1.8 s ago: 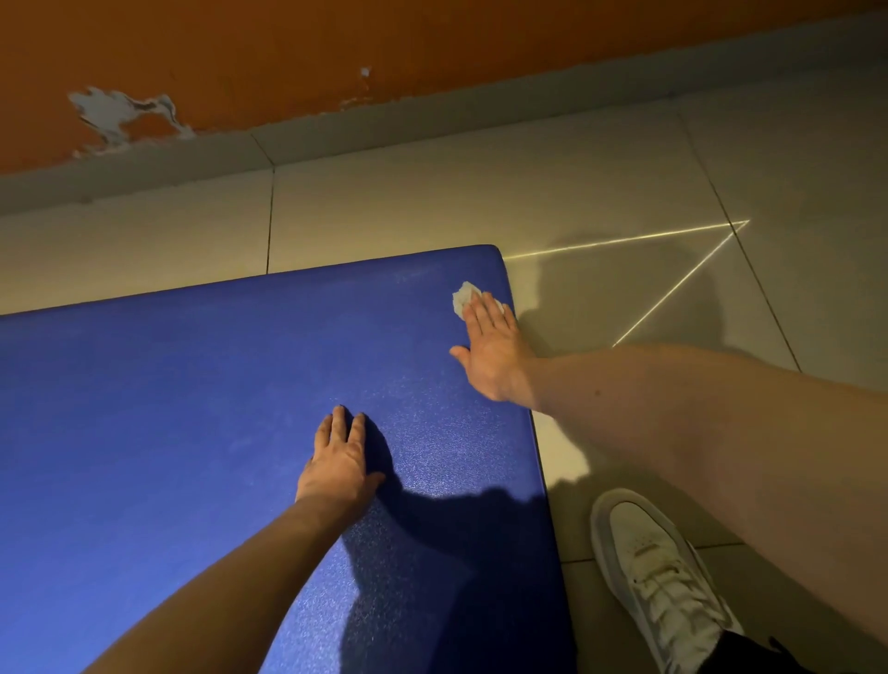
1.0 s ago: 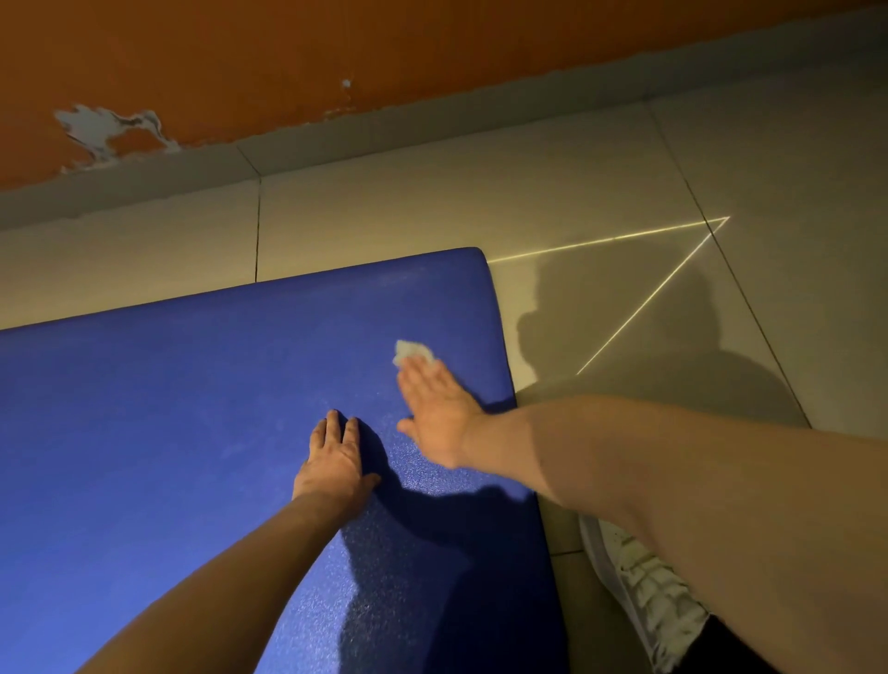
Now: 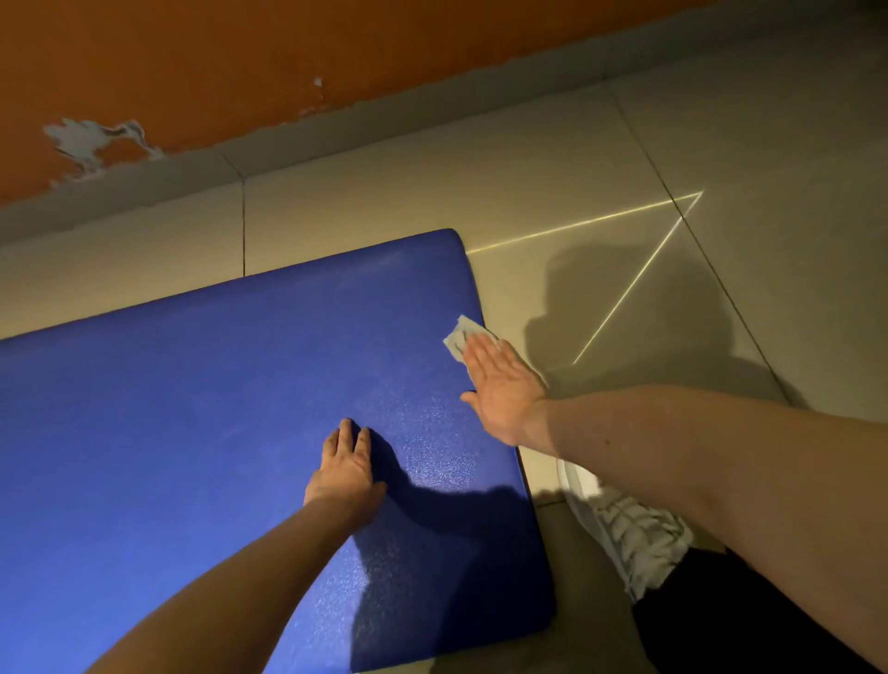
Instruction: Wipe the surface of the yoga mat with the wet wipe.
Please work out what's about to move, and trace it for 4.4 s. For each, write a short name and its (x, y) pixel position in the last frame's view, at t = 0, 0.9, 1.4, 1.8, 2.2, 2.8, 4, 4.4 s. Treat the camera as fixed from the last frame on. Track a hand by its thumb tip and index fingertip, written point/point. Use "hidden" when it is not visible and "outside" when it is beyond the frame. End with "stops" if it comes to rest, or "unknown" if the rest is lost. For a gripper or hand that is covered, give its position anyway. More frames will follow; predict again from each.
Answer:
white wet wipe: (468, 338) (457, 486) (486, 442) (460, 460) (464, 551) (405, 464) (390, 586) (442, 656)
left hand: (380, 478)/(360, 420) (403, 552)/(388, 487) (405, 580)/(402, 518) (405, 594)/(404, 535) (417, 631)/(403, 573) (393, 632)/(388, 574) (324, 645)/(332, 586) (360, 630)/(368, 569)
right hand: (466, 386)/(472, 340) (469, 561)/(461, 494) (491, 509)/(492, 449) (476, 508)/(468, 447) (518, 600)/(470, 572) (444, 500)/(420, 455) (450, 565)/(405, 578) (480, 620)/(464, 636)

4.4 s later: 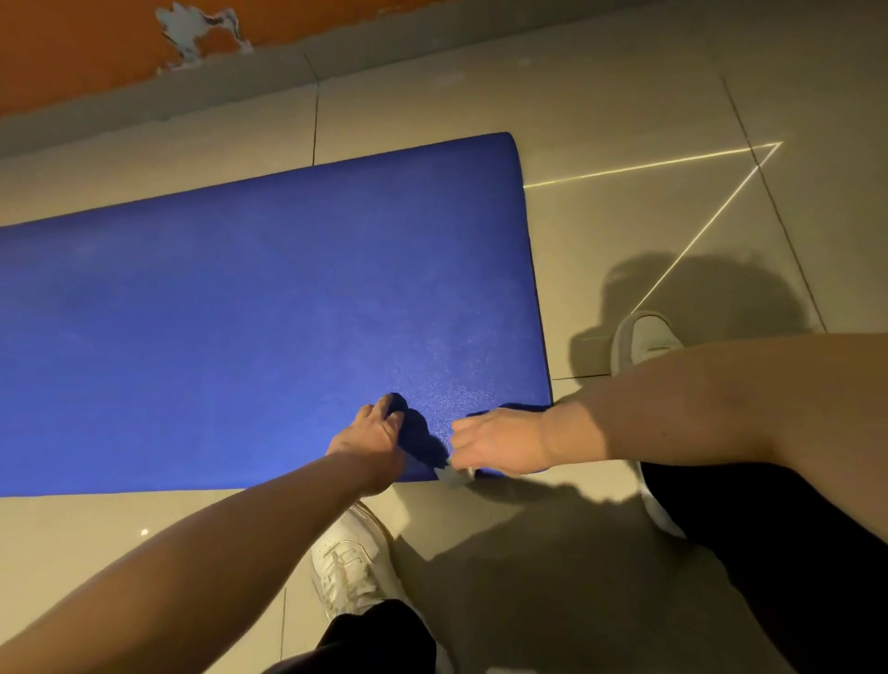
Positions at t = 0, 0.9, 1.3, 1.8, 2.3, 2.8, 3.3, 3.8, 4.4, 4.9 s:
white wet wipe: (454, 474) (514, 431) (472, 379) (446, 442) (403, 302) (333, 259) (258, 365) (62, 442) outside outside
left hand: (389, 442)/(400, 406) (426, 431)/(428, 398) (410, 425)/(412, 396) (379, 420)/(383, 391) (384, 298)/(379, 301) (277, 224)/(276, 245) (193, 413)/(211, 269) outside outside outside
right hand: (489, 453)/(474, 463) (540, 430)/(533, 434) (503, 376)/(482, 369) (440, 427)/(440, 434) (400, 277)/(396, 281) (402, 274)/(395, 189) (257, 350)/(296, 237) (87, 407)/(26, 340) outside outside

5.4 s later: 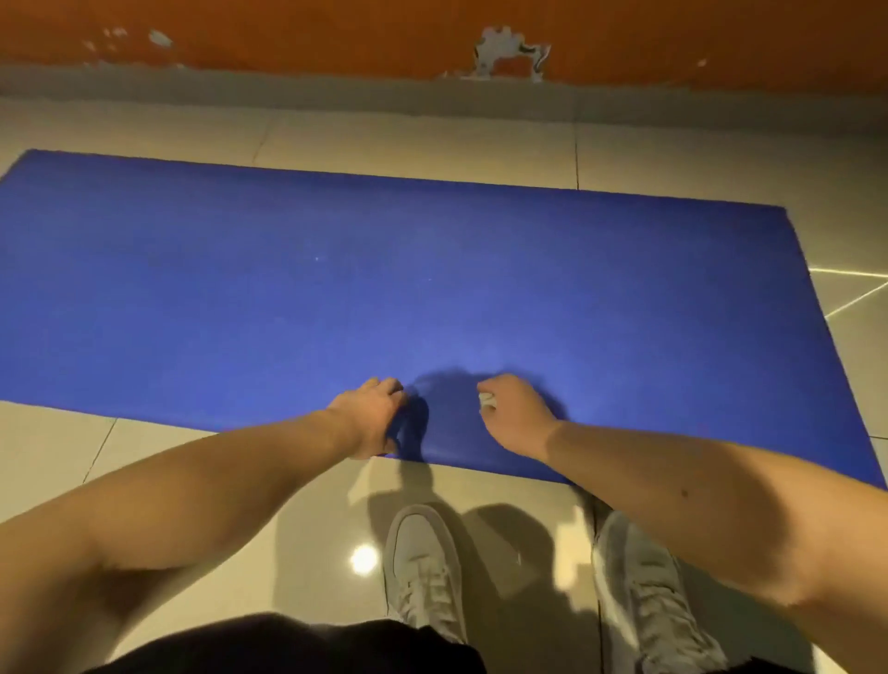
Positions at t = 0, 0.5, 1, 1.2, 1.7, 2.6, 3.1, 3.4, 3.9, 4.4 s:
white wet wipe: (487, 399) (457, 410) (452, 399) (456, 362) hidden hidden hidden hidden hidden hidden
blue yoga mat: (395, 299) (389, 304) (392, 297) (404, 274) (408, 197) (420, 144) (424, 112) (422, 99) (418, 168) (430, 218)
left hand: (396, 442)/(405, 396) (384, 463)/(410, 389) (384, 431)/(409, 384) (375, 399)/(399, 355) (322, 211)/(336, 211) outside outside outside outside outside
right hand: (500, 414)/(496, 422) (453, 457)/(449, 403) (468, 436)/(450, 403) (469, 391)/(456, 379) (488, 234)/(480, 227) outside outside outside outside outside

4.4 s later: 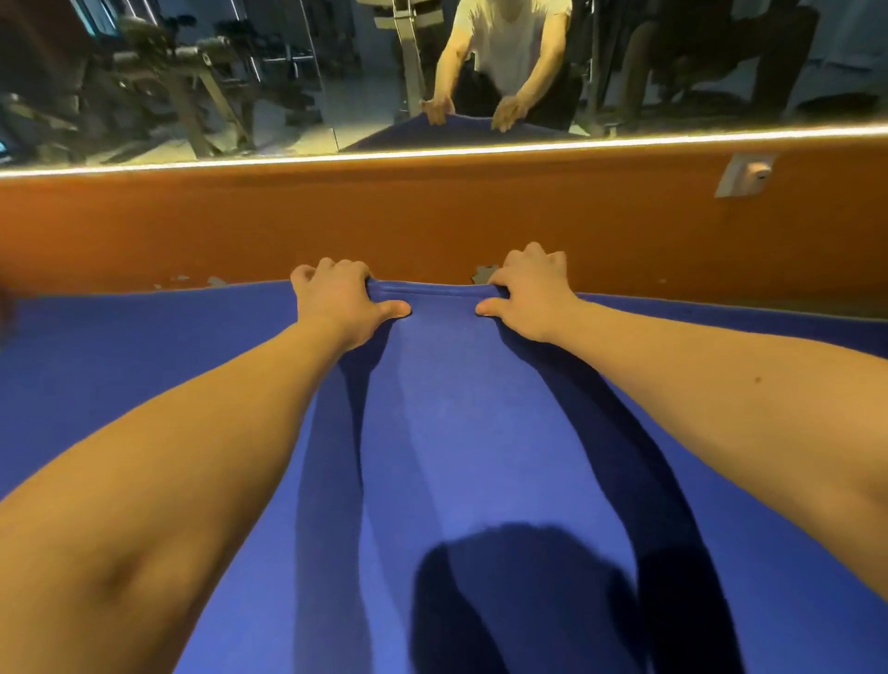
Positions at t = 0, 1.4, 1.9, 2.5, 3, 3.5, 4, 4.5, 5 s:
white wet wipe: hidden (520, 568) (648, 616) (742, 648) outside outside outside outside outside
blue yoga mat: (437, 479) outside stops
left hand: (413, 299)/(370, 298) (509, 599)/(495, 589) (622, 610)/(616, 610) (713, 649)/(735, 645) outside outside outside outside outside
right hand: (473, 299)/(496, 300) (519, 557)/(522, 559) (662, 589)/(677, 599) (726, 651)/(725, 639) outside outside outside outside outside

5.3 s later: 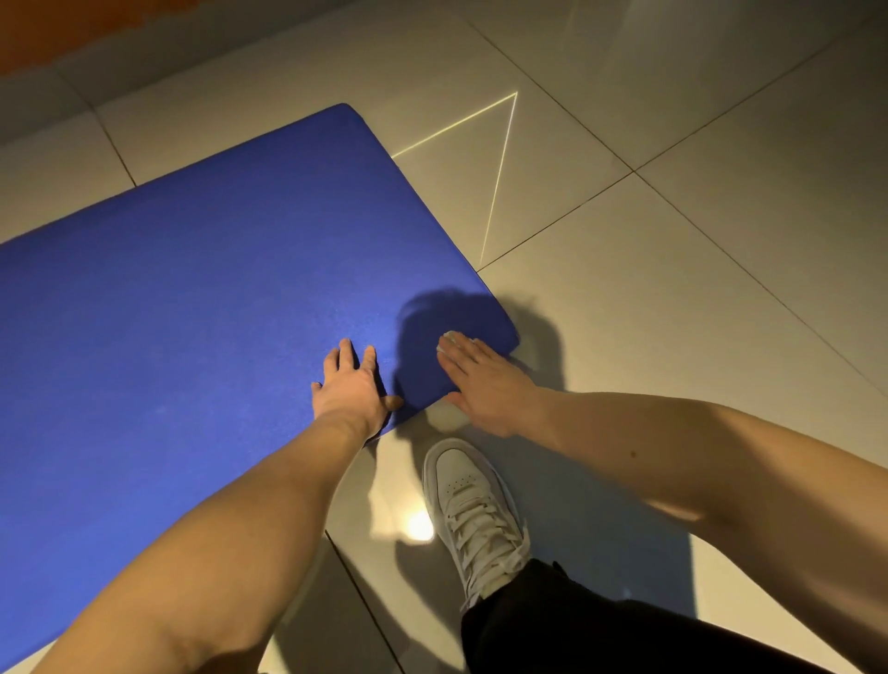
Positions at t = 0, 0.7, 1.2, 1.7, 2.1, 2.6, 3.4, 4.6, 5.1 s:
white wet wipe: (451, 342) (416, 292) (365, 211) (456, 291) (483, 319) (454, 335) (481, 290) (428, 345) (440, 364)
left hand: (399, 394)/(366, 342) (388, 337)/(359, 325) (358, 234)/(354, 227) (413, 330)/(418, 323) (434, 401)/(402, 376) (409, 412)/(378, 372) (412, 420)/(382, 372) (387, 393)/(355, 362) (388, 402)/(344, 366)
right hand: (448, 386)/(445, 341) (425, 288)/(412, 282) (372, 207)/(394, 183) (453, 283)/(464, 300) (485, 357)/(470, 324) (466, 383)/(451, 343) (469, 335)/(480, 291) (443, 387)/(416, 358) (477, 376)/(453, 378)

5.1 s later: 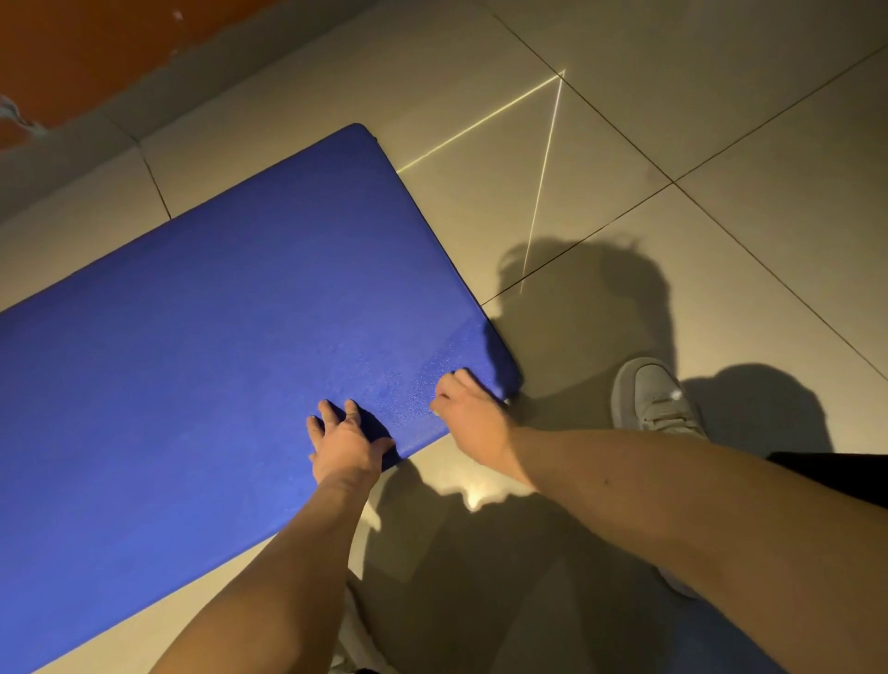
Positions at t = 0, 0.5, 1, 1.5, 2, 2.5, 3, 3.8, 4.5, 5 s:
white wet wipe: (436, 406) (495, 371) (460, 379) (407, 415) (429, 337) (456, 309) (438, 318) (405, 337) (410, 295) (372, 344)
left hand: (385, 439)/(346, 401) (385, 439)/(348, 402) (384, 439)/(347, 401) (383, 439)/(347, 402) (385, 437)/(348, 401) (367, 408)/(331, 376) (365, 407)/(332, 377) (365, 405)/(329, 374) (366, 382)/(325, 350) (365, 380)/(323, 348)
right hand: (472, 421)/(449, 421) (524, 397)/(498, 392) (488, 399)/(464, 401) (431, 433)/(417, 441) (441, 334)/(443, 338) (464, 304)/(463, 308) (429, 313)/(438, 317) (427, 345)/(419, 344) (432, 295)/(426, 291) (401, 356)/(394, 354)

